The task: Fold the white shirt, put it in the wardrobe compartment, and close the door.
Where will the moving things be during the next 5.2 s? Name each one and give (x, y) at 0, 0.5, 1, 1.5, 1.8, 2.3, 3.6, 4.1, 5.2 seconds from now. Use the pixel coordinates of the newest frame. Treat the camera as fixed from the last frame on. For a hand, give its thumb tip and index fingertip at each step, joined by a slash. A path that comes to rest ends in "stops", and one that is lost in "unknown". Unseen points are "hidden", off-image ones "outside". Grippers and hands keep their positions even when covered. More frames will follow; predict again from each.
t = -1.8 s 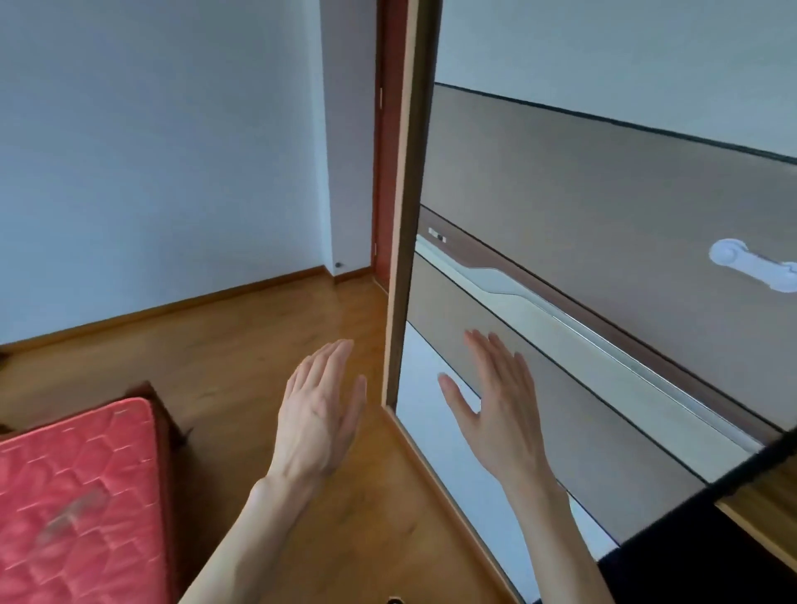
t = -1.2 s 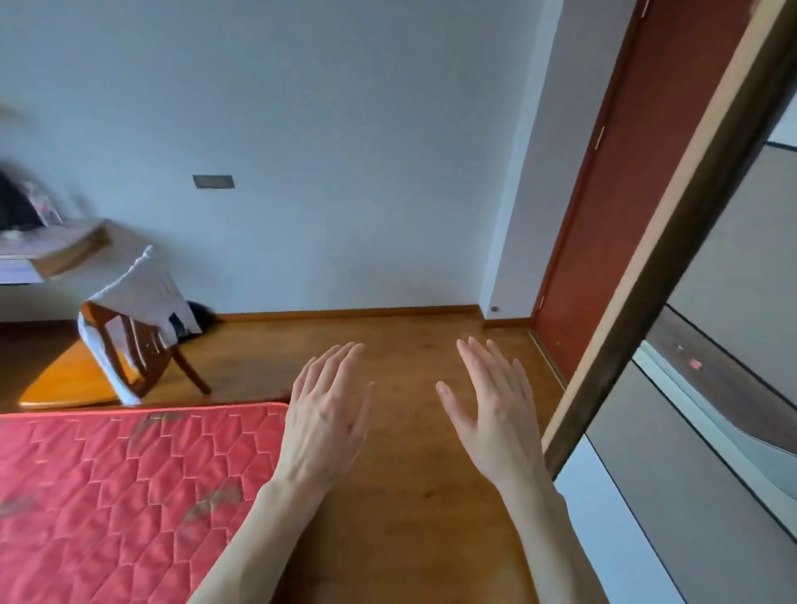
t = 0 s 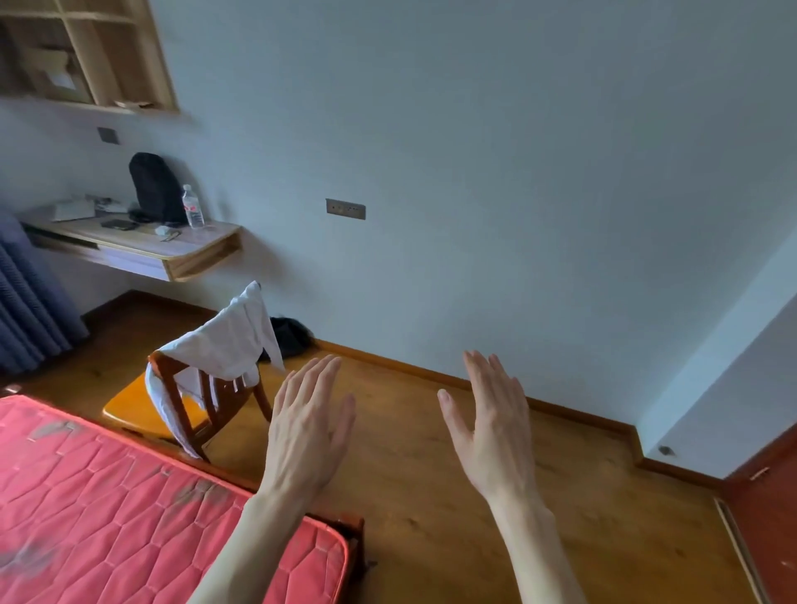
white shirt: (224, 342) (224, 342) (224, 342) (224, 342) (224, 342) (224, 342) (195, 256) (150, 223) (10, 314)
left hand: (350, 393)/(337, 358) (383, 304)/(364, 289) (335, 299)/(313, 292) (285, 324)/(267, 320) (260, 337)/(243, 337) (228, 360)/(213, 367) (171, 272)/(163, 255) (81, 174)/(82, 192) outside
right hand: (447, 391)/(469, 351) (452, 297)/(464, 271) (383, 272)/(381, 250) (313, 287)/(307, 269) (288, 303)/(281, 290) (251, 330)/(251, 322) (213, 227)/(198, 216) (107, 111)/(103, 121) outside

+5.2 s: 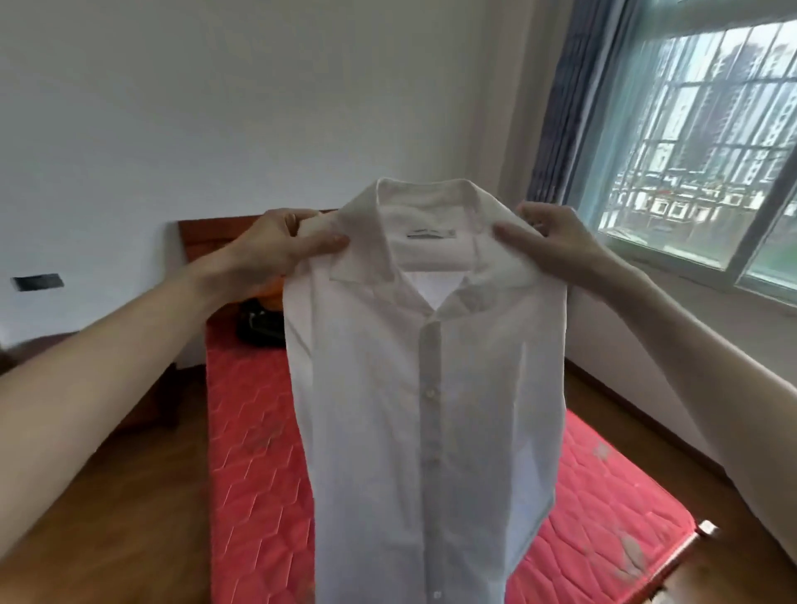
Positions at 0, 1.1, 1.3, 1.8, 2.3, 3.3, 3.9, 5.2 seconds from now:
white shirt: (430, 417) (372, 442) (376, 472) (377, 544) (370, 544) (376, 562) (382, 590) (379, 547)
left hand: (348, 240)/(348, 244) (297, 372)/(279, 404) (293, 378)/(280, 405) (307, 463)/(301, 474) (310, 460)/(309, 466) (384, 541)/(364, 510) (389, 540)/(377, 514) (437, 533)/(432, 506)
right hand: (491, 225)/(505, 248) (453, 367)/(472, 382) (453, 360)/(456, 375) (422, 444)/(427, 448) (411, 442)/(413, 445) (406, 516)/(412, 492) (438, 527)/(447, 511) (519, 517)/(526, 527)

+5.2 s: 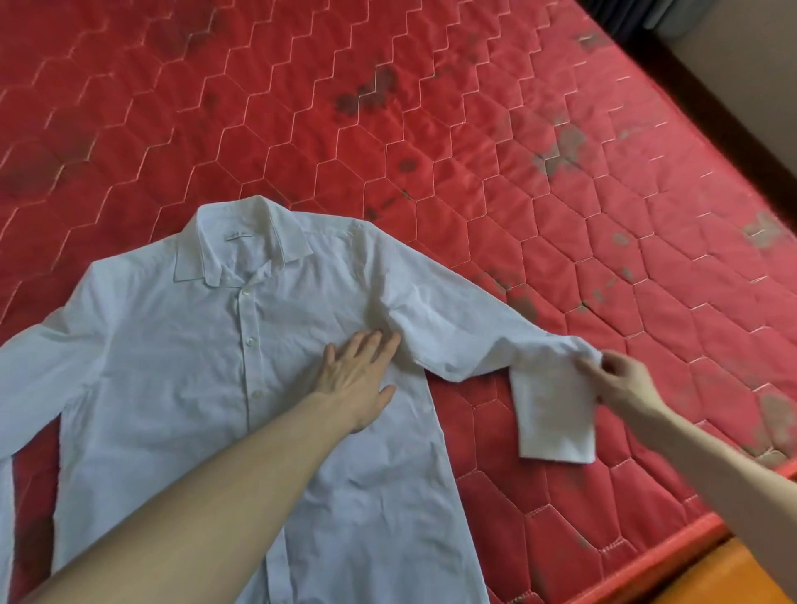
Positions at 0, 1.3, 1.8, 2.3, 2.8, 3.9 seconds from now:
white shirt: (268, 399) (258, 405) (237, 437) (244, 427) (249, 418) (239, 420)
left hand: (393, 380)/(392, 327) (374, 298)/(381, 311) (24, 297)/(7, 318) (47, 377)/(43, 371) (34, 356)/(62, 372) (7, 392)/outside
right hand: (575, 361)/(586, 382) (441, 286)/(420, 292) (387, 343)/(400, 311) (344, 341)/(346, 299) (392, 329)/(408, 287) (208, 337)/(217, 295)

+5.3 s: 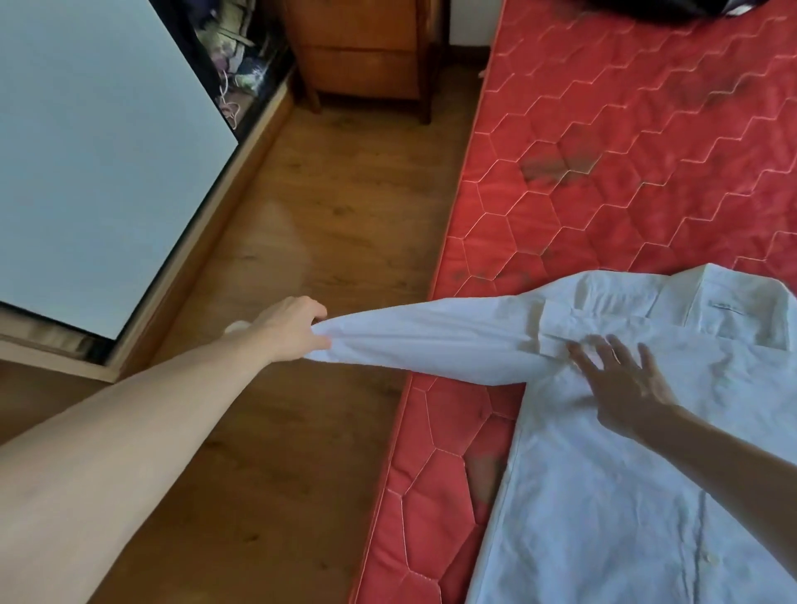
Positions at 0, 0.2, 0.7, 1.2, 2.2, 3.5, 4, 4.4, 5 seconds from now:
white shirt: (648, 455) (647, 415) (638, 440) (740, 485) (752, 490) (711, 464) (707, 458) (719, 455) (700, 440)
left hand: (325, 342)/(303, 335) (317, 328)/(286, 334) (363, 304)/(377, 289) (447, 329)/(475, 335) (650, 273)/(604, 303) (592, 276)/(579, 262) (561, 266)/(551, 285) (553, 312)/(551, 334) (543, 360)/(549, 361)
right hand: (599, 397)/(574, 337) (517, 378)/(488, 329) (345, 365)/(359, 300) (587, 305)/(578, 286) outside outside outside outside (562, 296)/(578, 299)

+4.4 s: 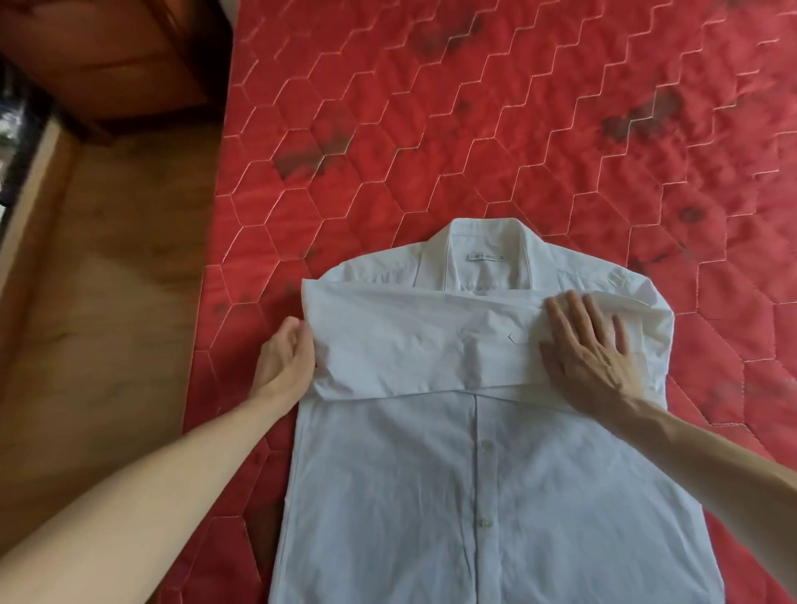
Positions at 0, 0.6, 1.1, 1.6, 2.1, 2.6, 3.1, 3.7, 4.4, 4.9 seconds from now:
white shirt: (483, 417) (450, 415) (440, 413) (460, 419) (472, 431) (475, 501) (479, 521) (480, 539) (474, 487) (481, 413)
left hand: (302, 324)/(307, 348) (311, 376)/(306, 379) (295, 377)/(289, 364) (342, 356)/(325, 319) (358, 403)/(332, 354) outside outside outside (283, 567)/(287, 561) (298, 444)/(282, 431)
right hand: (549, 339)/(555, 298) (312, 302)/(323, 302) (327, 287)/(319, 286) (398, 349)/(388, 315) (581, 342)/(596, 304) outside/(553, 570) outside outside outside/(702, 597) (674, 465)/(685, 453)

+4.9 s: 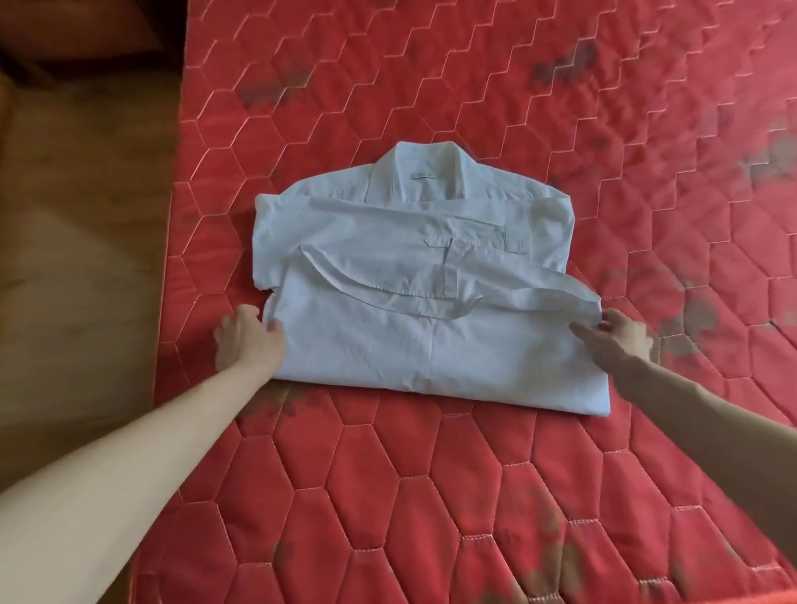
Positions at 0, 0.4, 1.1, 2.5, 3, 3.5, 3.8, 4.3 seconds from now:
white shirt: (426, 293) (428, 292) (415, 282) (413, 281) (415, 286) (420, 383) (434, 376) (437, 336)
left hand: (271, 321)/(256, 316) (305, 289)/(297, 236) (276, 246)/(265, 266) (325, 405)/(322, 345) (269, 381)/(299, 339) (242, 439)/(223, 455) (227, 384)/(211, 402) (259, 287)/(248, 312)
right hand: (573, 326)/(583, 321) (567, 302)/(581, 287) (556, 250)/(552, 247) (528, 341)/(550, 292) (568, 377)/(544, 336) (645, 512)/(654, 531) (657, 428)/(711, 457) (639, 303)/(642, 329)

